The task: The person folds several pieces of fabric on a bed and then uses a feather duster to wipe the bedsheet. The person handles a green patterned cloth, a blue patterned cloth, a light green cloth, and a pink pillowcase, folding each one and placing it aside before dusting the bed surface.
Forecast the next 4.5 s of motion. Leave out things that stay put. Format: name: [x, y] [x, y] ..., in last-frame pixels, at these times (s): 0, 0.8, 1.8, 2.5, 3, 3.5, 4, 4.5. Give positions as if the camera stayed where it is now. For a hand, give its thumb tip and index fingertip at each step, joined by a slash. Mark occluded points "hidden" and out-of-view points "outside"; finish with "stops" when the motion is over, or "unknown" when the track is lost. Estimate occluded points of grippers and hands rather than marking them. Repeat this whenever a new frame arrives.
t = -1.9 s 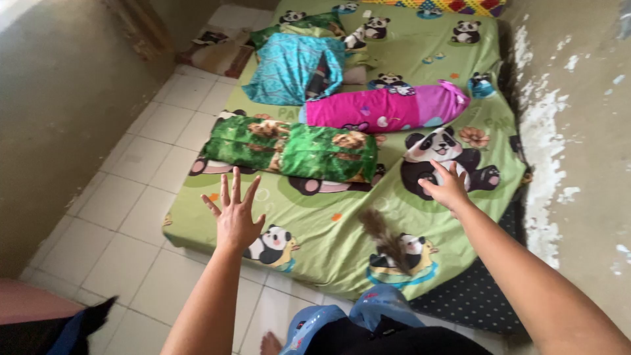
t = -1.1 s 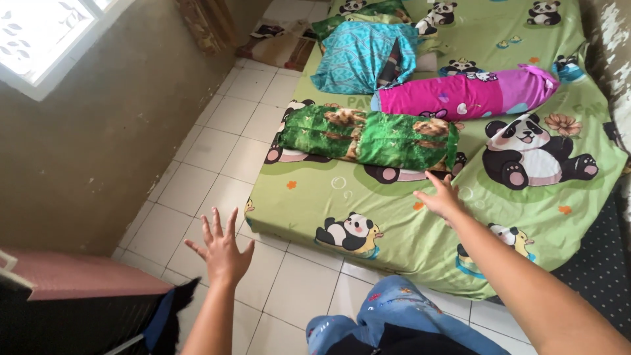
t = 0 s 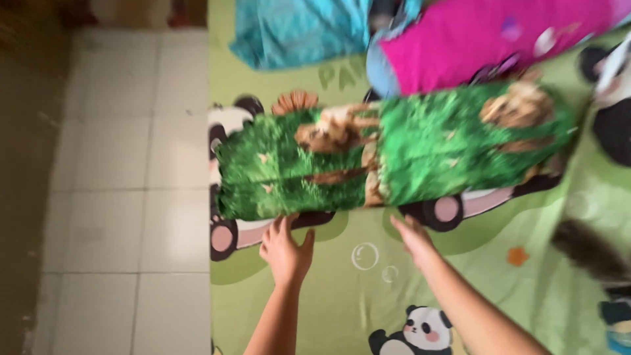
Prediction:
green lion-print bolster: [385, 153] [457, 277] hidden outside outside outside outside outside
left hand: [311, 232]/[293, 214] [285, 244]/[275, 209] unknown
right hand: [395, 221]/[407, 217] [542, 265]/[506, 224] unknown

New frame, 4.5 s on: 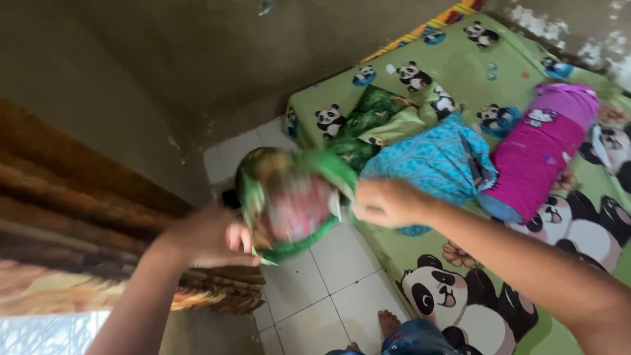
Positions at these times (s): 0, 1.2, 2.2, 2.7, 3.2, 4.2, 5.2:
green lion-print bolster: [291, 202] [273, 198] stops
blue patterned pillow: [429, 168] [429, 168] [480, 165] [405, 141] [351, 121] [318, 127] [368, 134]
left hand: [255, 266]/[245, 256] [386, 169]/[386, 163] [409, 169]/[441, 155] [376, 98]/[378, 92] [288, 68]/[286, 50] [256, 39]/[263, 52] [283, 121]/[294, 100]
right hand: [359, 210]/[367, 206] [432, 187]/[448, 173] [420, 164]/[423, 164] [494, 163]/[497, 158] [483, 105]/[479, 92] [415, 148]/[425, 116] [458, 53]/[449, 38]

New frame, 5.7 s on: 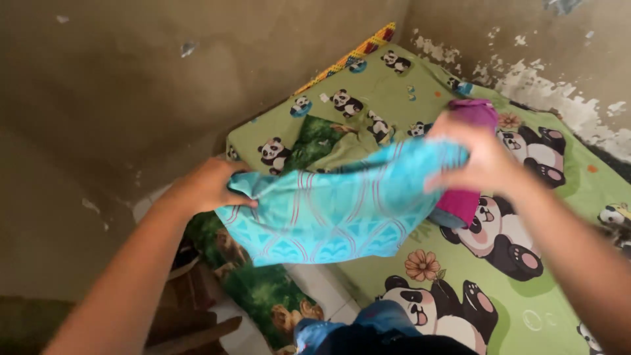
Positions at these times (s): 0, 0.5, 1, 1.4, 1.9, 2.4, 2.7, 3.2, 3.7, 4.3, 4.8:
blue patterned pillow: [337, 209] [322, 208] [307, 247] [218, 172] [243, 226] stops
light green panda pillow: [360, 143] [360, 143] [360, 143] [360, 143] [360, 143] [360, 143] [360, 143] [368, 154] [405, 131] [372, 119] [408, 137]
left hand: [265, 199]/[254, 169] [243, 198]/[236, 181] [234, 249]/[229, 246] [126, 190]/[121, 171] [213, 249]/[211, 244] [315, 161]/[312, 157] [329, 162]/[325, 158] [333, 174]/[330, 169] [370, 130]/[369, 110] [360, 57]/[359, 66] [465, 58]/[466, 63]
right hand: [429, 177]/[426, 142] [419, 177]/[417, 165] [378, 206]/[378, 198] [302, 144]/[296, 131] [336, 205]/[335, 206] [375, 184]/[374, 186] [376, 209]/[374, 211] [373, 182]/[368, 185] [435, 130]/[430, 132] [468, 97]/[471, 86] [441, 114]/[469, 87]

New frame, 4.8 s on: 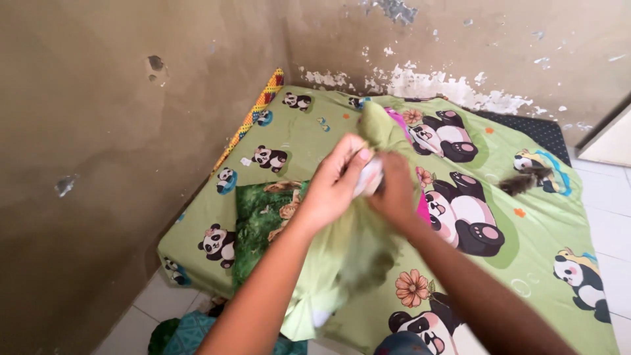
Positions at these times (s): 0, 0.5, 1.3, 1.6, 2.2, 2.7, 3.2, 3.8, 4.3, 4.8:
light green panda pillow: [345, 232] [431, 182] [408, 215] [388, 230] [415, 165] [454, 188] [387, 220] [423, 191] [384, 249] [391, 198]
left hand: [363, 150]/[365, 149] [311, 199]/[303, 159] [326, 153]/[317, 131] [345, 154]/[347, 144] [257, 179]/[253, 166] [348, 221]/[329, 196] [423, 143]/[432, 129] [394, 183]/[376, 146] [392, 190]/[371, 162] [344, 147]/[353, 138]
right hand: [364, 184]/[377, 153] [514, 132]/[501, 125] [439, 149]/[431, 136] [399, 170]/[405, 151] [463, 120]/[472, 98] [512, 86]/[487, 84] [414, 186]/[433, 117] [430, 159]/[431, 125] [401, 174]/[395, 166] [442, 135]/[443, 135]

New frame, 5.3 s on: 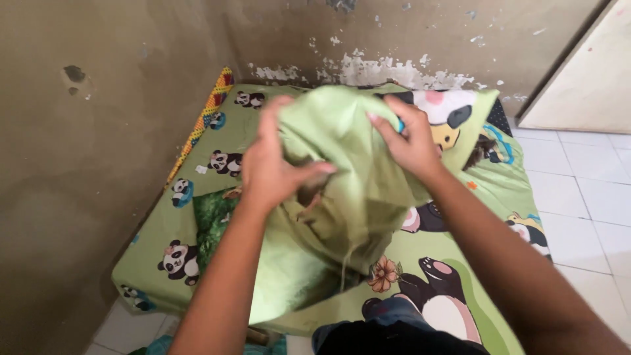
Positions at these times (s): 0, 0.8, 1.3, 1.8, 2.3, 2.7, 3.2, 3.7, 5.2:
light green panda pillow: [340, 192] [319, 175] [403, 174] [351, 218] [282, 297] [101, 354] [177, 318] stops
green lion-print flat pillow: [214, 227] [214, 227] [214, 227] [214, 227] [214, 227] [214, 227] [214, 227] [214, 227] [230, 155]
left hand: [315, 150]/[289, 115] [191, 115]/[205, 113] [320, 203]/[314, 149] [291, 208]/[275, 198] [193, 349]/[188, 348] outside outside [200, 300]/[201, 302] [241, 257]/[227, 247]
right hand: [374, 121]/[378, 116] [397, 133]/[399, 128] [402, 117]/[402, 98] [417, 151]/[410, 144] [301, 206]/[289, 204] [169, 220]/[163, 214] [255, 284]/[247, 286] [287, 241]/[286, 245] [269, 206]/[267, 215]

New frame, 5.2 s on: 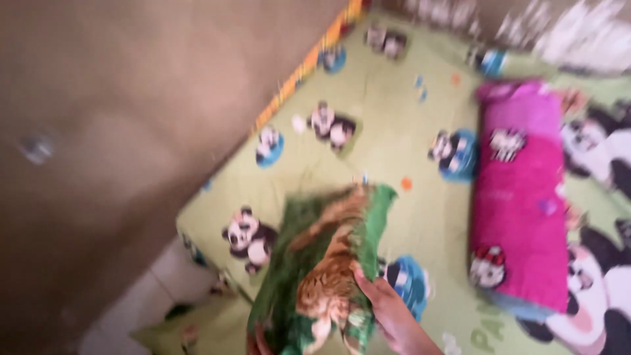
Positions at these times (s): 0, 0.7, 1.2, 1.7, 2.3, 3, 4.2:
left hand: [290, 334]/[273, 307] outside unknown
right hand: [361, 279]/[352, 290] outside unknown

